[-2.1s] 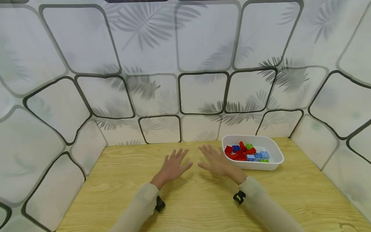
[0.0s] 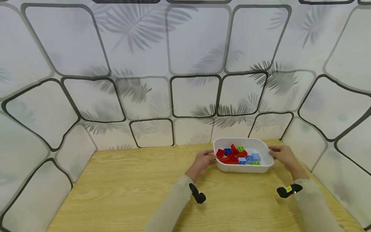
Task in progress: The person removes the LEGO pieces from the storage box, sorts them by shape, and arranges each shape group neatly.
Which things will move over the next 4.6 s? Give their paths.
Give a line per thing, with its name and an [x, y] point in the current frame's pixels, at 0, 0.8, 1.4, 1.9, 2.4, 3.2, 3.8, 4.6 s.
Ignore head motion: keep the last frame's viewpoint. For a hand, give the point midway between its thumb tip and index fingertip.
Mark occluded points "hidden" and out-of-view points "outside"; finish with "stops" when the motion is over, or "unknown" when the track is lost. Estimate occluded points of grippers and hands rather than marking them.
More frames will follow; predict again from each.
white plastic storage box: [243, 156] [210, 157] [187, 157] [182, 158] stops
light blue square LEGO brick: [256, 157] [256, 157] [256, 157] [256, 157] [256, 157] [256, 157] [256, 157] [197, 157]
left hand: [216, 153] [182, 157] [160, 158] [155, 159] stops
right hand: [269, 149] [234, 150] [212, 149] [207, 150] [207, 150] [207, 147] [197, 153] [195, 157]

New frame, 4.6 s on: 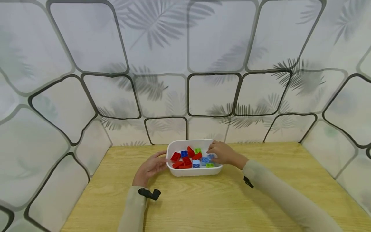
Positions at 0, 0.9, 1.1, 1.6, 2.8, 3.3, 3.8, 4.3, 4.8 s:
light blue square LEGO brick: [211, 157] [211, 157] [210, 157] [209, 152] [180, 184] [178, 190] [177, 192] [175, 192] [173, 194]
right hand: [209, 157] [209, 159] [209, 158] [207, 152] [178, 184] [175, 190] [174, 191] [172, 192] [171, 194]

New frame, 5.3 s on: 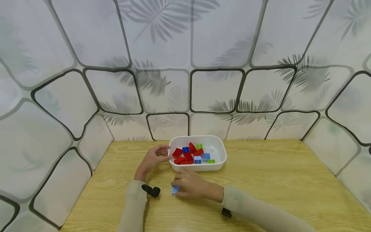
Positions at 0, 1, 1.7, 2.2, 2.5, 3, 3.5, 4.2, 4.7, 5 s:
right hand: [173, 190] [177, 176] [194, 158] [201, 152] [204, 150] [209, 157] stops

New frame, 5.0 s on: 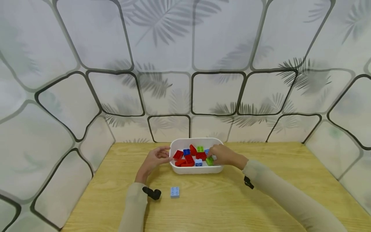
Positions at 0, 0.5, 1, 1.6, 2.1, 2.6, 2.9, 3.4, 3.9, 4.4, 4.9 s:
lime green square LEGO brick: [210, 161] [210, 160] [208, 154] [196, 161] [190, 169] [186, 180] [185, 186] [185, 191] stops
right hand: [211, 161] [210, 158] [208, 154] [197, 161] [191, 170] [186, 181] [185, 187] [184, 191] stops

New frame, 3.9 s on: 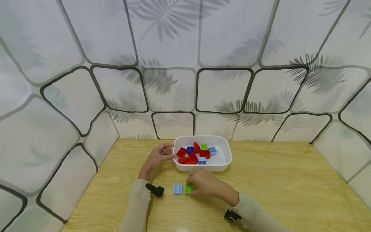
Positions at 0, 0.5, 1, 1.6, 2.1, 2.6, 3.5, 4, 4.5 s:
right hand: [188, 190] [189, 190] [188, 188] [188, 175] [205, 153] [210, 150] stops

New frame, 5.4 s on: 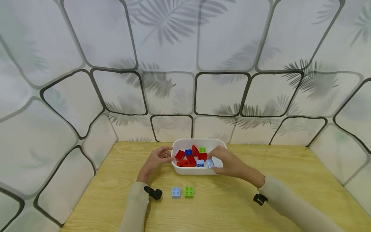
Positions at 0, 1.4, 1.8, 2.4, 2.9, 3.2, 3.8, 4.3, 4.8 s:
light blue square LEGO brick: [210, 164] [206, 191] [208, 191] [205, 191] [201, 192] stops
right hand: [210, 163] [206, 190] [209, 190] [207, 192] [204, 192] [203, 192] [202, 187] [201, 176] [203, 160]

